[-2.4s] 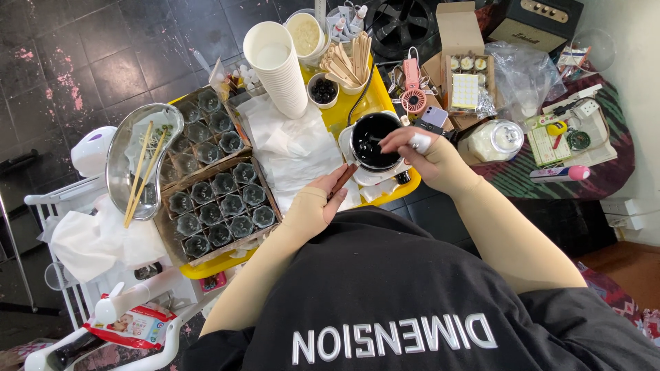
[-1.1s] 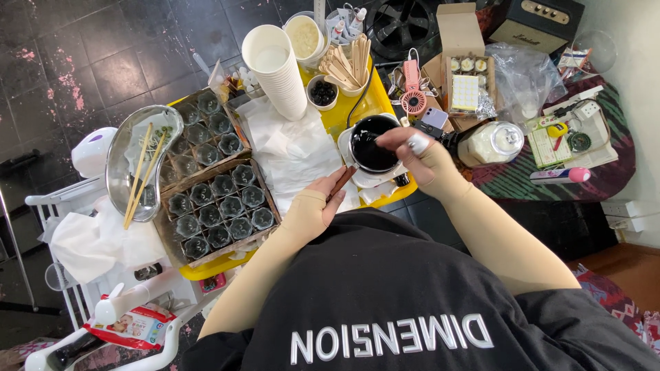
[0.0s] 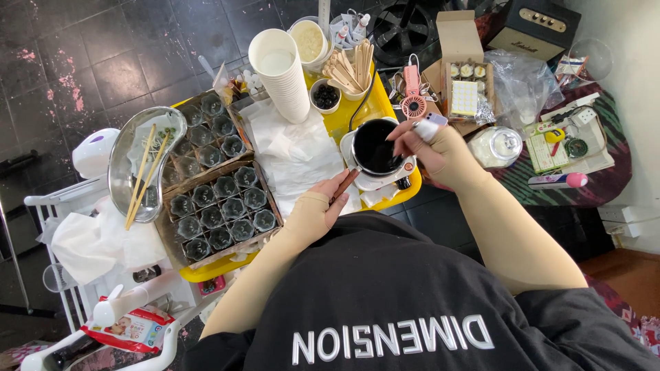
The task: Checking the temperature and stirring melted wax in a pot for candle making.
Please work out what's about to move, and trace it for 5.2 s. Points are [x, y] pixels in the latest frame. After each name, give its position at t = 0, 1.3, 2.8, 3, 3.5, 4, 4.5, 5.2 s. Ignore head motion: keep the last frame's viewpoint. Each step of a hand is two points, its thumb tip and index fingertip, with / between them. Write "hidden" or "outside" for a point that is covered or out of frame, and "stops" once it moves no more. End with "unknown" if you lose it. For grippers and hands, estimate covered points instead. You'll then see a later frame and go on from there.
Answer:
long metal stirring spoon: [404, 138] [423, 135] [439, 130] [453, 126] [458, 126] [427, 137] [437, 125] [412, 156]
right hand: [405, 135]/[393, 141] [439, 130]/[432, 131] [485, 117]/[478, 114] [504, 113]/[496, 110] [510, 118]/[500, 118] [451, 125]/[446, 124] [481, 113]/[471, 110] [419, 153]/[413, 155]

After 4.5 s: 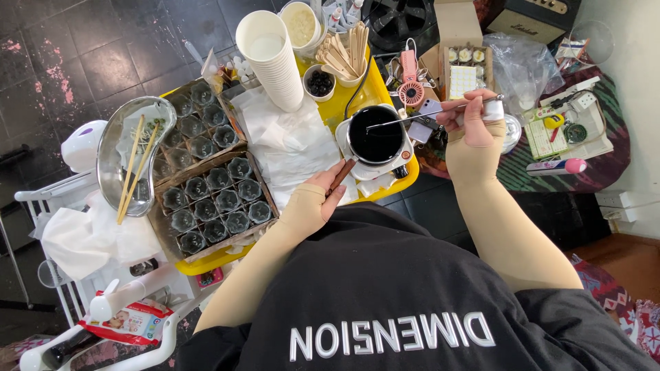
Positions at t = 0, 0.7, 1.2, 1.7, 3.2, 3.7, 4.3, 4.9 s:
long metal stirring spoon: [434, 112] [409, 144] [398, 118] [386, 127] [396, 134] [390, 154] stops
right hand: [479, 99]/[470, 96] [416, 141]/[409, 144] [400, 116]/[395, 115] [391, 128]/[382, 129] [399, 137]/[392, 133] [392, 160]/[383, 155] [391, 153]/[382, 151] [400, 153]/[384, 159]

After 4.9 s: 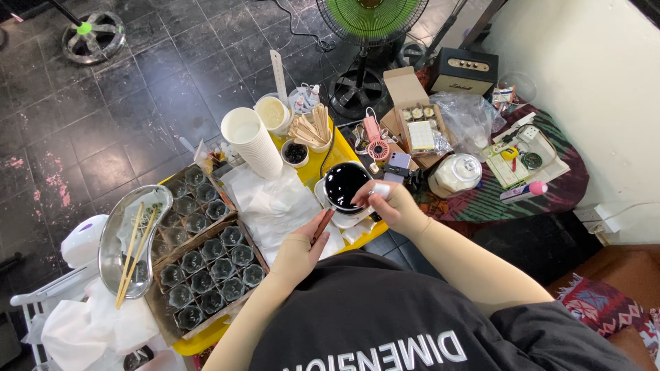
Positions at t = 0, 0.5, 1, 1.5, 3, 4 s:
long metal stirring spoon: [362, 196] [365, 184] [359, 179] [351, 183] [360, 182] [359, 187]
right hand: [369, 197]/[358, 204] [371, 180]/[363, 188] [365, 168]/[356, 182] [365, 171]/[356, 188] [370, 172]/[360, 180] [365, 180]/[360, 187]

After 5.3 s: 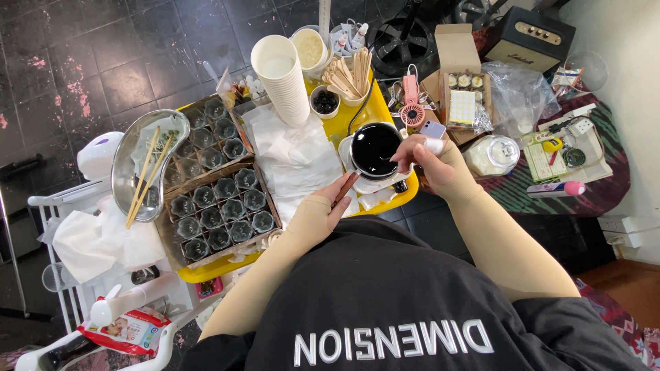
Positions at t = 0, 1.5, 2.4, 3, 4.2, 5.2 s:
right hand: [416, 148]/[400, 161] [402, 148]/[397, 152] [401, 152]/[401, 151] [398, 160]/[395, 154] [389, 155]/[396, 149] [398, 163]/[401, 159]

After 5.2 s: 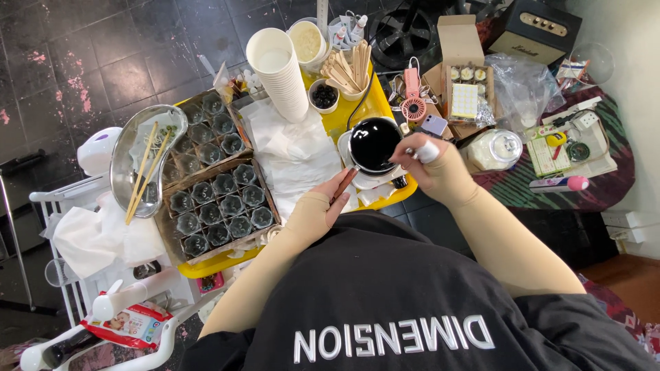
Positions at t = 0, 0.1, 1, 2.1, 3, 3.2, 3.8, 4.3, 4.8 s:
long metal stirring spoon: [399, 155] [388, 164] [376, 158] [385, 163] [372, 169] [376, 156] [384, 153] [391, 147] [403, 120]
right hand: [397, 159]/[400, 155] [387, 167]/[388, 163] [387, 164]/[373, 160] [393, 170]/[383, 165] [379, 176]/[370, 171] [388, 164]/[373, 160] [387, 157]/[381, 156] [394, 148]/[394, 146] [406, 119]/[404, 117]

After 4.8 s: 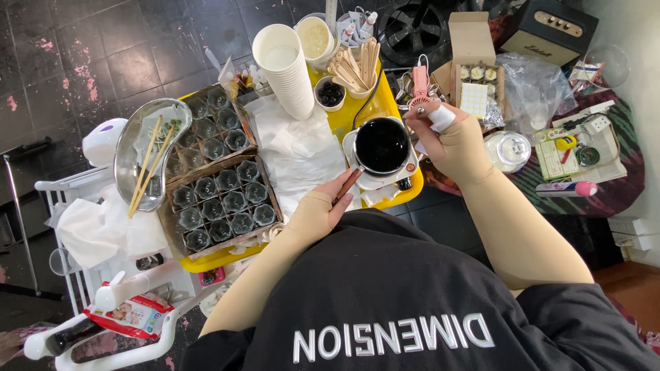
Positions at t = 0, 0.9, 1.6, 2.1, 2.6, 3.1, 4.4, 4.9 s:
long metal stirring spoon: [410, 124] [373, 98] [401, 159] [416, 148] [391, 159] [373, 185] [405, 173] [401, 143]
right hand: [414, 123]/[412, 121] [370, 89]/[370, 86] [406, 163]/[404, 161] [423, 146]/[421, 144] [405, 169]/[385, 163] [387, 204]/[364, 199] [404, 177]/[397, 172] [400, 150]/[396, 145]

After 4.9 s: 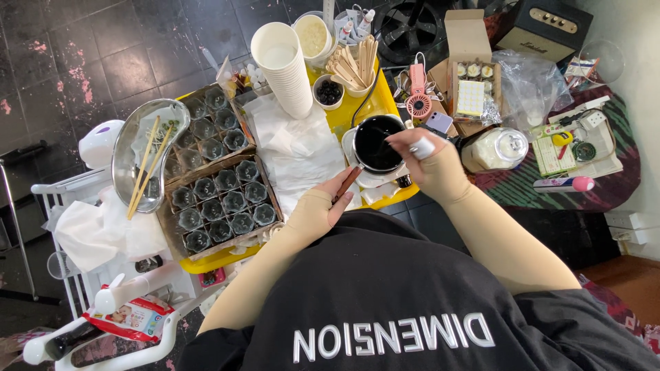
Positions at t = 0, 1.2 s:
long metal stirring spoon: [398, 141] [377, 154]
right hand: [397, 148]/[393, 142] [379, 164]/[372, 161]

